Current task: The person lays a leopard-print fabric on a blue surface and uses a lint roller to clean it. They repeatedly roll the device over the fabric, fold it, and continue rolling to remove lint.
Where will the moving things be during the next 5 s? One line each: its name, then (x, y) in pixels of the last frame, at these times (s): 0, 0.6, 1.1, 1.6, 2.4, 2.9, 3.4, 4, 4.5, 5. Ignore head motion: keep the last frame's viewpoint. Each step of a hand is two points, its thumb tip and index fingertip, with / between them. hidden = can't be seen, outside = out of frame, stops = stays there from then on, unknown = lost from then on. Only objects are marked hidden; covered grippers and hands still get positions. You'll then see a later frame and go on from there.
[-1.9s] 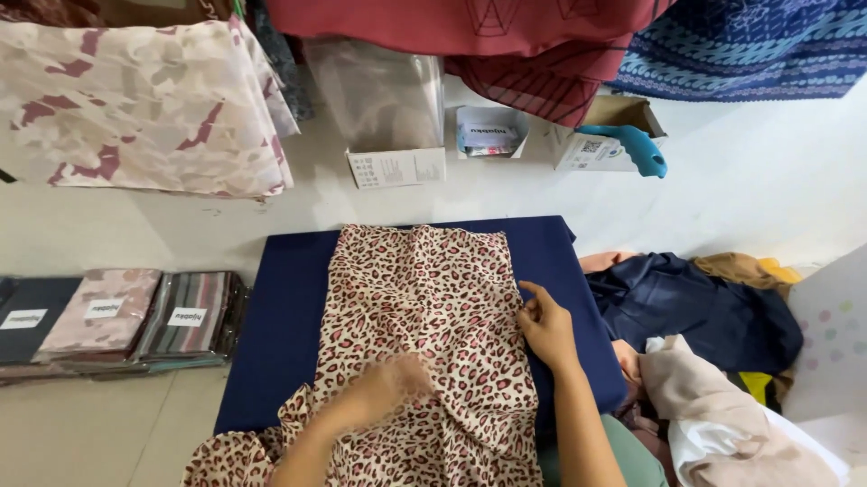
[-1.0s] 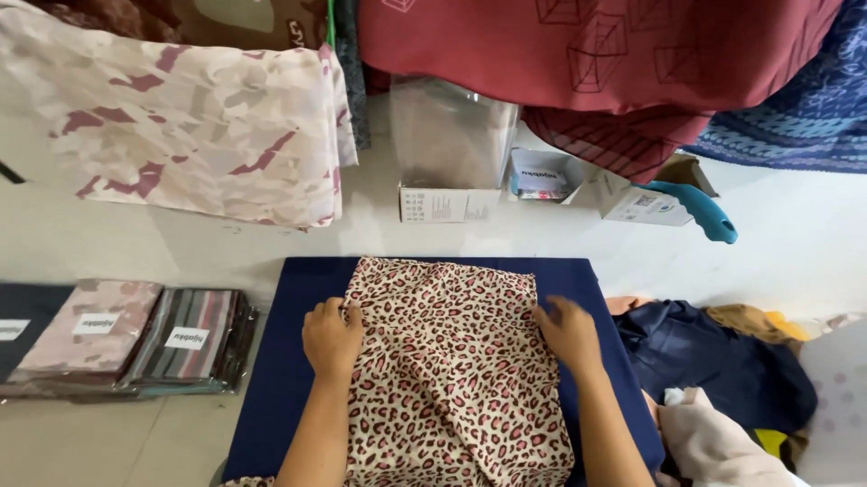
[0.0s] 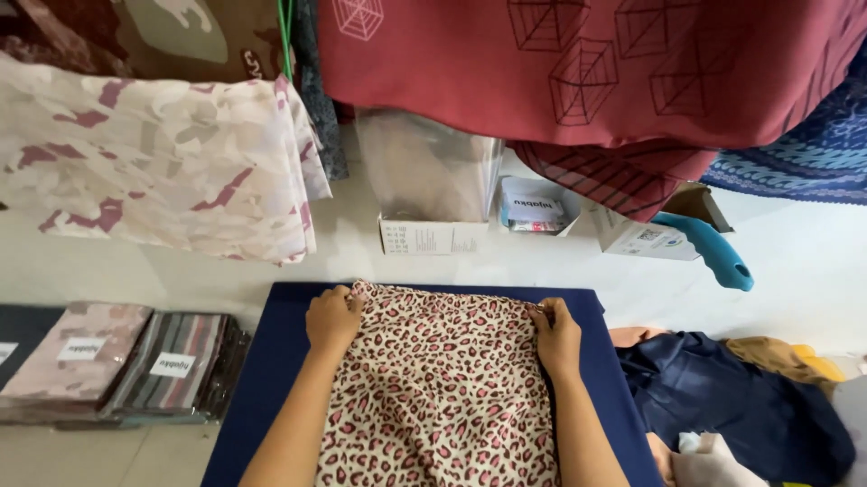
leopard-print fabric: (440, 392) (450, 389) (436, 447) outside (446, 473) (437, 479) (429, 480) (441, 486) (445, 458) (445, 418)
left hand: (358, 300)/(346, 298) (363, 299)/(350, 302) (310, 324)/(296, 321) outside outside outside outside outside (386, 459)/(377, 409) (382, 362)/(365, 333)
right hand: (535, 311)/(541, 309) (541, 304)/(549, 297) (575, 331)/(581, 319) outside outside outside outside outside (522, 434)/(533, 392) (510, 357)/(530, 324)

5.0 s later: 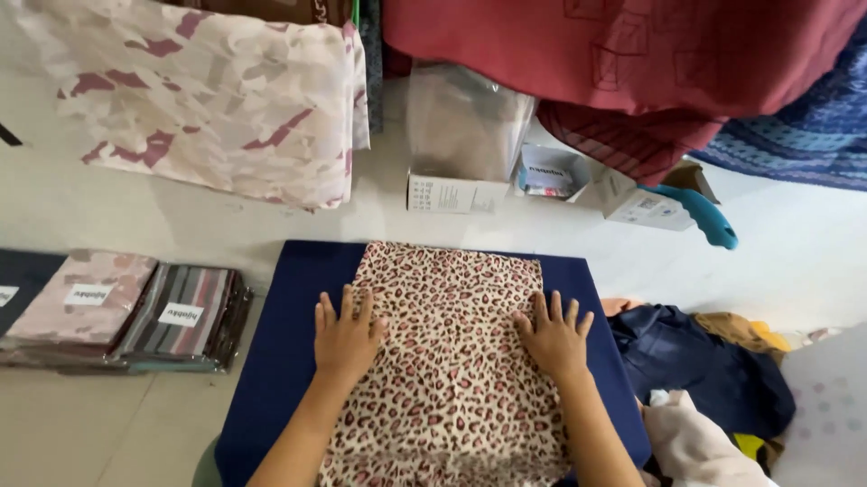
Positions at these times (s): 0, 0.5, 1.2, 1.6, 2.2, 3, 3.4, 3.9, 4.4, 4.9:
leopard-print fabric: (447, 372) (448, 351) (456, 405) stops
blue-handled lint roller: (695, 208) (695, 208) (683, 202) (644, 304) (362, 325) (423, 324) (408, 294) (465, 369) (444, 310) (508, 403)
left hand: (389, 321)/(373, 294) (402, 291)/(385, 262) (355, 303)/(351, 284) (349, 337)/(349, 314) (312, 343)/(323, 316) (368, 356)/(359, 326) stops
right hand: (507, 320)/(526, 291) (512, 286)/(528, 267) (682, 220)/(694, 189) (646, 349)/(662, 314) (377, 348)/(373, 324) (429, 356)/(434, 326) (410, 328)/(418, 296) (462, 392)/(467, 362) (443, 347)/(450, 315) (479, 355)/(490, 324)

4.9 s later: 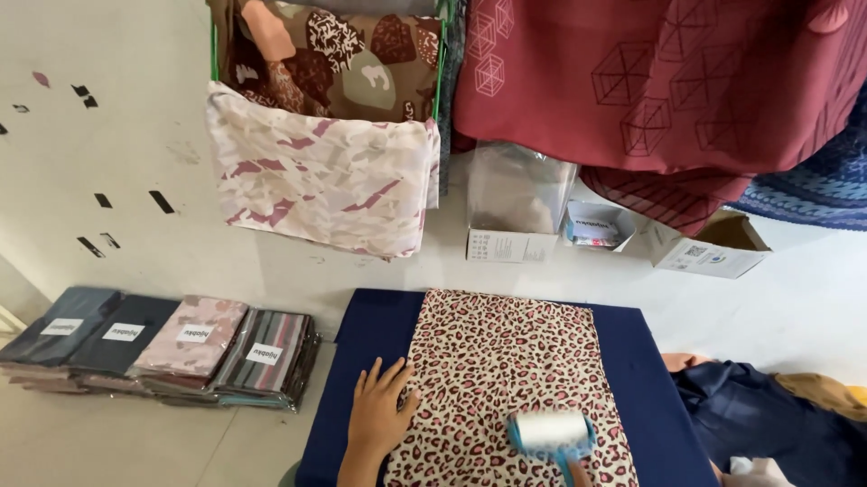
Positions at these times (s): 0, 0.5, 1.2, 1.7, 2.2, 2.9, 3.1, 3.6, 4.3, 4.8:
blue-handled lint roller: (557, 446) (525, 341) (566, 364) (592, 445) (587, 370) outside (581, 482) (517, 459) (448, 357) outside
left hand: (418, 389)/(415, 366) (414, 394)/(412, 369) (414, 396)/(411, 371) (415, 393)/(412, 369) (413, 395)/(410, 370) (412, 402)/(413, 377) (409, 398)/(415, 378) (428, 433)/(431, 401) (432, 437)/(422, 396) (433, 438)/(422, 397)
right hand: (526, 396)/(536, 365) (526, 375)/(536, 348) (566, 403)/(573, 375) (588, 466)/(596, 429) (584, 410)/(595, 377) outside outside (557, 484)/(531, 461) (466, 380)/(460, 356) outside

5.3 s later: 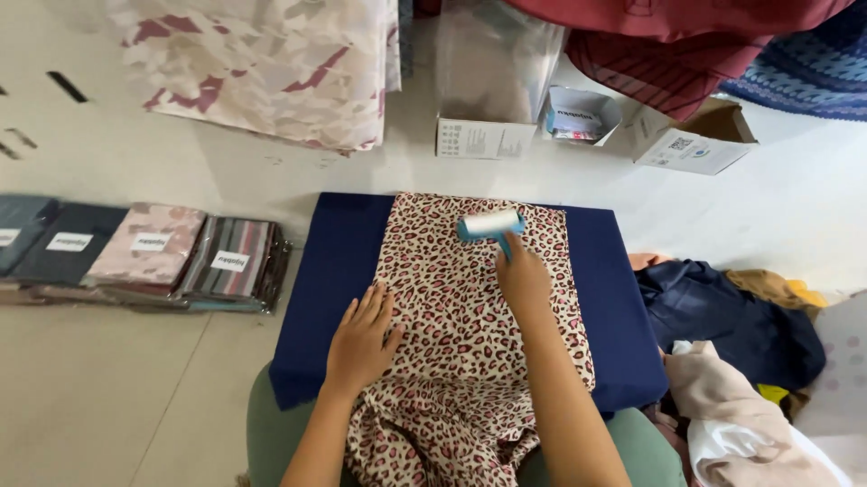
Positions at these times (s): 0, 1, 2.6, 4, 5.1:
leopard-print fabric: (467, 338) (467, 338) (467, 338) (477, 358) (496, 312)
blue-handled lint roller: (496, 234) (561, 233) (728, 122) (733, 144) (733, 144)
left hand: (405, 326)/(393, 293) (404, 326)/(392, 289) (397, 305)/(395, 283) (379, 394)/(358, 386) (389, 172)/(381, 175)
right hand: (503, 260)/(506, 238) (561, 261)/(570, 241) (738, 152)/(744, 134) (566, 417)/(579, 426) (645, 206)/(644, 203)

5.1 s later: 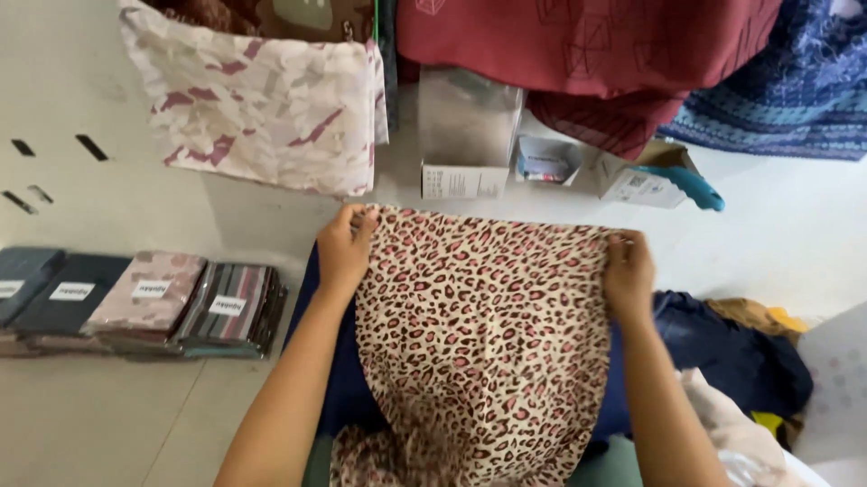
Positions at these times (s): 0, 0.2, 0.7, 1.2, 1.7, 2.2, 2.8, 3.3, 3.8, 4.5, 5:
leopard-print fabric: (481, 345) (474, 335) (470, 333) (468, 356) (467, 376) (467, 374) (470, 377) (461, 352) stops
blue-handled lint roller: (681, 180) (681, 180) (681, 180) (681, 180) (681, 180) (681, 180) (681, 180) (681, 180) (692, 178) (382, 278) (486, 427)
left hand: (376, 216)/(369, 220) (384, 222)/(379, 226) (389, 247)/(382, 249) (361, 289)/(354, 290) (391, 408)/(368, 448) (354, 406)/(356, 424) (358, 412)/(357, 422) (378, 345)/(373, 324) (380, 344)/(377, 320) (361, 352)/(358, 315) (369, 344)/(363, 313)
right hand: (617, 241)/(616, 239) (579, 240)/(581, 242) (549, 258)/(557, 261) (586, 324)/(592, 337) (547, 413)/(566, 444) (595, 421)/(590, 433) (594, 412)/(595, 426) (675, 195)/(687, 199) (683, 239)/(687, 223) (399, 303)/(394, 281) (497, 435)/(490, 398)

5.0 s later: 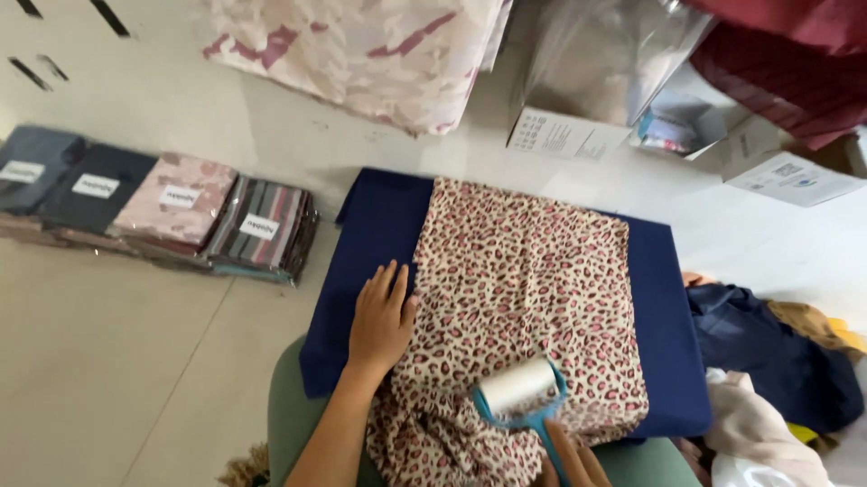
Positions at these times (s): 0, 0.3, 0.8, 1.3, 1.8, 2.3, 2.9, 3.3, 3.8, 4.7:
leopard-print fabric: (519, 329) (519, 329) (519, 329) (519, 329) (519, 329) (519, 329) (519, 329) (519, 329) (519, 329) (513, 348)
blue-handled lint roller: (530, 409) (520, 290) (523, 294) (574, 307) (572, 287) (606, 339) (622, 326) (671, 374) (827, 145) (825, 168)
left hand: (411, 297)/(409, 263) (457, 275)/(453, 246) (450, 283)/(444, 250) (453, 284)/(446, 248) (451, 284)/(444, 249) (449, 281)/(442, 249) (451, 281)/(443, 247) (454, 279)/(444, 241) (455, 271)/(445, 240) (393, 381)/(383, 366)
right hand: (541, 418)/(540, 381) (529, 323)/(529, 293) (530, 333)/(537, 304) (575, 341)/(587, 314) (575, 327)/(588, 299) (610, 370)/(621, 348) (625, 368)/(637, 339) (693, 421)/(711, 388) (865, 176)/outside (622, 422)/(618, 421)

